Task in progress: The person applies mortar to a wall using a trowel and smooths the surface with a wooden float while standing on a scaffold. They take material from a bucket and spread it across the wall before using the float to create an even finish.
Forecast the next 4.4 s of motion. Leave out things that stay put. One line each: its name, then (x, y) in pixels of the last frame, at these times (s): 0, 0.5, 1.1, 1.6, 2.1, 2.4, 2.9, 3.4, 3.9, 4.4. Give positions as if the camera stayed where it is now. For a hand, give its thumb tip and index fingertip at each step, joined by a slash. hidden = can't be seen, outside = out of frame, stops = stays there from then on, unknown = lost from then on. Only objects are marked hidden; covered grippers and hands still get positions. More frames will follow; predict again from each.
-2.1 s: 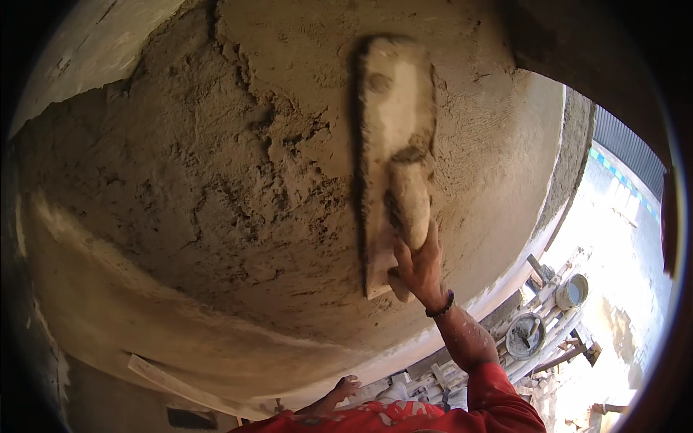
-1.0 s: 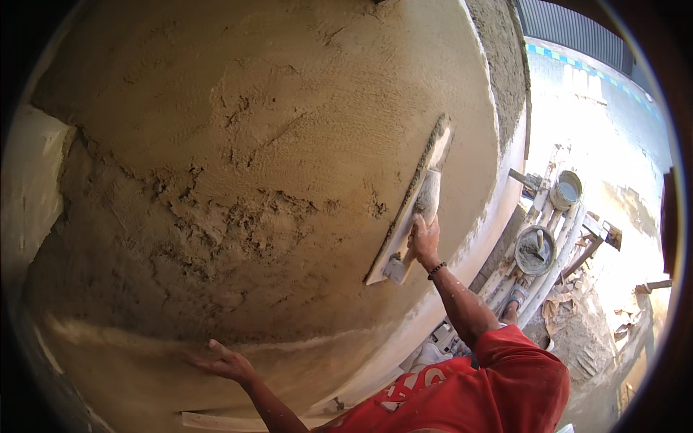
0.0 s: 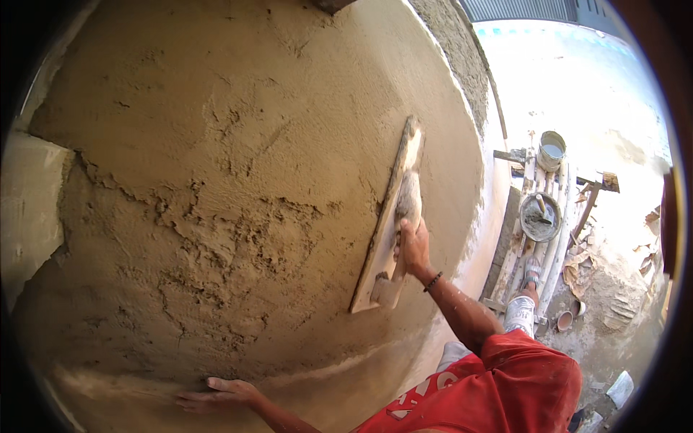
long wooden float: (392, 216) (352, 106) (283, 169) (264, 228) (384, 273) (354, 187) (388, 237) (404, 216) (397, 121) (392, 194)
right hand: (404, 220)/(405, 219) (369, 67)/(371, 74) (299, 202)/(307, 175) (317, 272)/(320, 230) (387, 291)/(393, 283) (365, 205)/(376, 192) (392, 248)/(398, 241) (410, 218)/(414, 219) (409, 99)/(409, 111) (404, 196)/(404, 197)

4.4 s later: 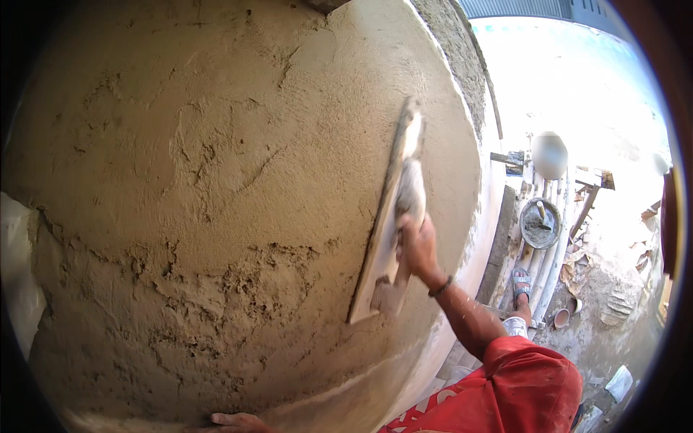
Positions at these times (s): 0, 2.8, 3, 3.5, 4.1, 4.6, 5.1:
long wooden float: (392, 214) (369, 156) (416, 165) (422, 281) (464, 299) (570, 305) (532, 285)
right hand: (406, 217)/(405, 216) (388, 157)/(393, 146) (431, 161)/(432, 162) (435, 270)/(432, 276) (482, 284)/(479, 288) (570, 299)/(571, 302) (538, 293)/(539, 286)

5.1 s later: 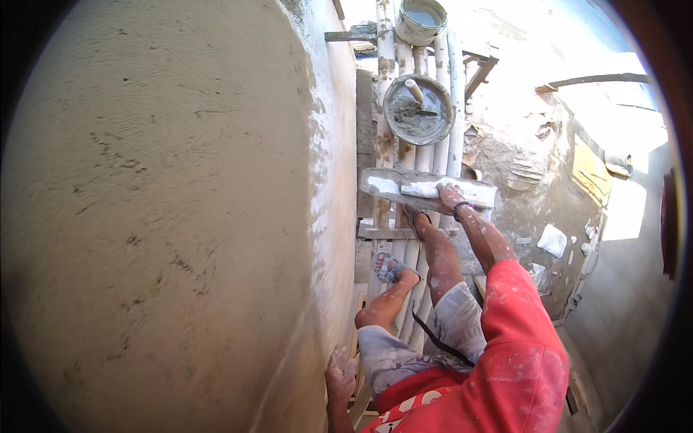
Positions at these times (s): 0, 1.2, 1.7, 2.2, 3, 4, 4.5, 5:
long wooden float: (427, 189) (402, 171) stops
metal trowel with wooden handle: (420, 102) (420, 108) (438, 90) (436, 113) (422, 123) (430, 113) hidden hidden
left hand: (354, 360)/(340, 347) (370, 286)/(356, 274) (370, 288)/(356, 275) (367, 292)/(354, 280) (357, 294)/(343, 282) (319, 351)/(303, 332) unknown
right hand: (440, 199)/(438, 188) (419, 101)/(421, 101) (453, 100)/(451, 98) (455, 127)/(454, 122) (427, 141)/(428, 141) (437, 143)/(432, 138) unknown

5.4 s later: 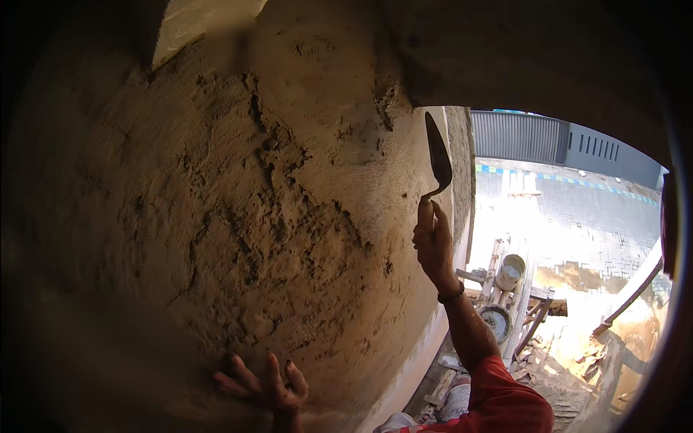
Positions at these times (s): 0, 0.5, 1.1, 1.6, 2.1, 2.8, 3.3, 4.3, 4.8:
metal trowel with wooden handle: (437, 179) (406, 103) (412, 196) (405, 89) (402, 124) (404, 83) (377, 117) (342, 217) (473, 345)
left hand: (284, 369)/(267, 353) (279, 366)/(264, 352) (276, 359)/(258, 349) (275, 361)/(259, 349) (273, 361)/(258, 349) (278, 360)/(264, 347) (276, 359)/(258, 348) (274, 359)/(258, 347) (274, 361)/(238, 351)
right hand: (421, 221)/(428, 202) (433, 125)/(421, 129) (433, 208)/(423, 223) (434, 106)/(417, 122) (427, 145)/(418, 156) (423, 99)/(406, 116) (399, 142)/(391, 150) (374, 259)/(371, 263) (469, 357)/(470, 358)

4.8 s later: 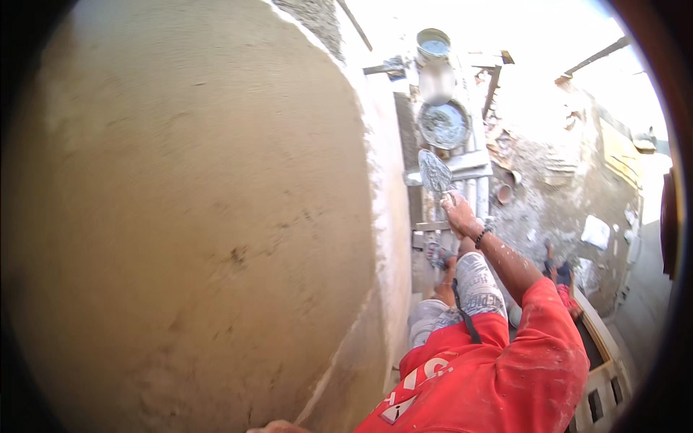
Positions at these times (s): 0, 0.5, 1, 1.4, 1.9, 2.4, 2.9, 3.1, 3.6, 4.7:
metal trowel with wooden handle: (439, 181) (472, 123) (450, 138) (451, 135) (444, 128) (438, 79) hidden hidden hidden hidden
right hand: (440, 201)/(443, 197) (477, 132)/(481, 132) (454, 145)/(456, 148) (454, 147)/(457, 150) (448, 137)/(448, 142) (441, 98)/(424, 86) unknown

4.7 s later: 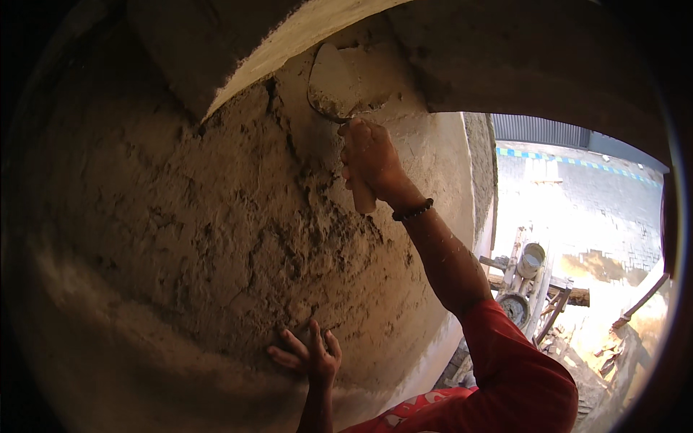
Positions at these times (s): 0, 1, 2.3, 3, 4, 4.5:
metal trowel with wooden handle: (338, 104) (407, 66) (416, 74) (368, 80) (356, 155) (409, 166)
right hand: (354, 120)/(343, 136) (420, 74)/(406, 87) (428, 88)/(424, 88) (378, 91)/(374, 102) (379, 178)/(377, 189) (422, 188)/(414, 200)

